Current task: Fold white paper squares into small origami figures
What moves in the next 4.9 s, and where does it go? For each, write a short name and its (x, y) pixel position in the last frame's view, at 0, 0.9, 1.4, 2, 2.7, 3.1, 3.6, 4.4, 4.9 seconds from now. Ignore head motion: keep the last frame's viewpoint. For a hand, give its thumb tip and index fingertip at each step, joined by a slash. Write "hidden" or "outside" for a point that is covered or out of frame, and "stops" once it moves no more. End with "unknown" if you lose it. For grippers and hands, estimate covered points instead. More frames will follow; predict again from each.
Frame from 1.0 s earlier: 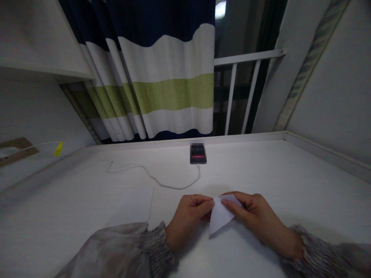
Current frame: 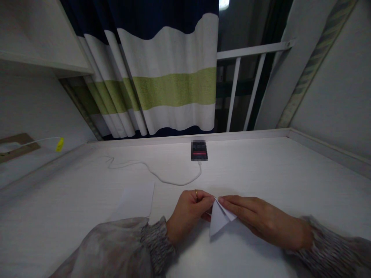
folded white origami paper: (220, 218) (217, 212) (221, 217) (220, 217) (217, 207) (218, 203) (219, 202) (217, 203) (220, 218)
left hand: (217, 197)/(220, 207) (218, 193)/(215, 201) (222, 201)/(220, 206) (223, 200)/(221, 206) (217, 194)/(214, 199) (216, 193)/(212, 197) (215, 192)/(212, 195) (216, 192)/(212, 196) (225, 202)/(221, 207)
right hand: (237, 213)/(214, 202) (236, 209)/(214, 204) (222, 203)/(220, 215) (222, 205)/(222, 217) (222, 202)/(220, 206) (224, 196)/(221, 202) (228, 194)/(226, 205) (228, 188)/(224, 192) (221, 201)/(226, 213)

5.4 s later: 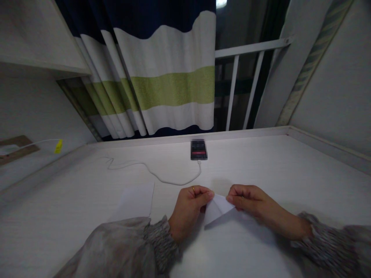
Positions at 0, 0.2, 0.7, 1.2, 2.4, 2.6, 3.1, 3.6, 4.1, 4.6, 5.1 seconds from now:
folded white origami paper: (217, 208) (211, 200) (217, 196) (220, 201) (218, 194) (220, 192) (224, 205) (224, 204) (222, 203) (223, 202) (222, 200)
left hand: (218, 195)/(215, 200) (210, 187)/(206, 192) (212, 187)/(211, 187) (219, 193)/(214, 197) (212, 187)/(210, 188) (215, 191)/(209, 182) (225, 201)/(221, 202) (223, 198)/(217, 200) (222, 198)/(214, 195) (225, 202)/(214, 196) (221, 199)/(210, 190)
right hand: (225, 197)/(237, 207) (230, 189)/(242, 200) (215, 195)/(215, 197) (219, 199)/(214, 202) (216, 201)/(226, 207) (222, 204)/(233, 210) (215, 214)/(227, 211) (219, 214)/(229, 211) (219, 212)/(230, 211) (221, 211)/(232, 210) (222, 204)/(229, 202)

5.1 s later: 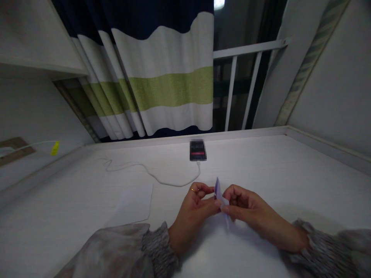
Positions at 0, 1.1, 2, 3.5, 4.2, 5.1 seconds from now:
folded white origami paper: (221, 202) (230, 205) (222, 207) (226, 215) (222, 209) (221, 211)
left hand: (220, 201)/(209, 192) (227, 205)/(220, 202) (221, 198)/(224, 195) (232, 221)/(216, 201) (229, 213)/(207, 196) (219, 194)/(215, 203)
right hand: (221, 206)/(228, 204) (228, 205)/(215, 195) (229, 204)/(213, 202) (219, 197)/(219, 201) (221, 199)/(223, 208) (220, 196)/(228, 212)

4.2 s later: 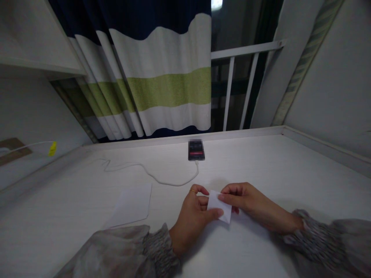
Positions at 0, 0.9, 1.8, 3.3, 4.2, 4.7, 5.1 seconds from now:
folded white origami paper: (220, 207) (219, 208) (217, 199) (217, 193) (216, 194) (217, 205) (219, 206)
left hand: (226, 211)/(205, 195) (217, 192)/(213, 201) (217, 198)/(210, 194) (214, 196)/(211, 196) (217, 197)/(207, 203) (216, 213)/(216, 213) (214, 207)/(214, 211)
right hand: (218, 197)/(221, 206) (218, 194)/(226, 209) (219, 200)/(226, 206) (224, 200)/(227, 204) (225, 201)/(226, 206) (226, 208)/(227, 217) (230, 208)/(228, 213)

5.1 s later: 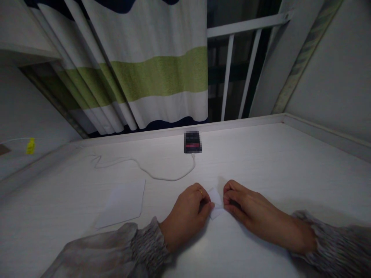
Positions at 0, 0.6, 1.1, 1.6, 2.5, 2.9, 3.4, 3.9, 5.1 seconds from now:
folded white origami paper: (216, 202) (217, 203) (217, 203) (217, 203) (215, 204) (213, 202) (215, 203) (215, 205) (211, 212)
left hand: (211, 204)/(211, 208) (210, 203)/(209, 208) (210, 202)/(211, 207) (208, 203)/(209, 207) (209, 204)/(211, 201) (208, 205)/(210, 198) (215, 218)/(218, 211) (204, 216)/(213, 210) (204, 214)/(217, 207)
right hand: (228, 203)/(226, 209) (229, 203)/(227, 208) (227, 200)/(228, 206) (231, 201)/(232, 205) (222, 202)/(225, 201) (226, 203)/(226, 202) (226, 204)/(226, 202) (225, 203)/(227, 202) (227, 238)/(213, 226)

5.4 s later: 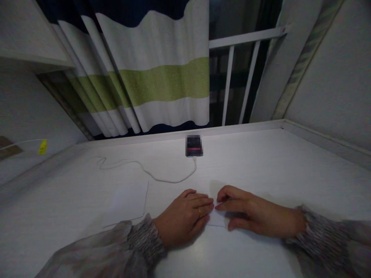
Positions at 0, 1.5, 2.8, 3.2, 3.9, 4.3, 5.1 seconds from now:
left hand: (209, 218)/(220, 210) (208, 219)/(216, 213) (207, 221)/(214, 221) (206, 218)/(214, 219) (201, 231)/(217, 227) (202, 231)/(217, 227) (203, 235)/(216, 227)
right hand: (228, 229)/(215, 217) (219, 209)/(222, 219) stops

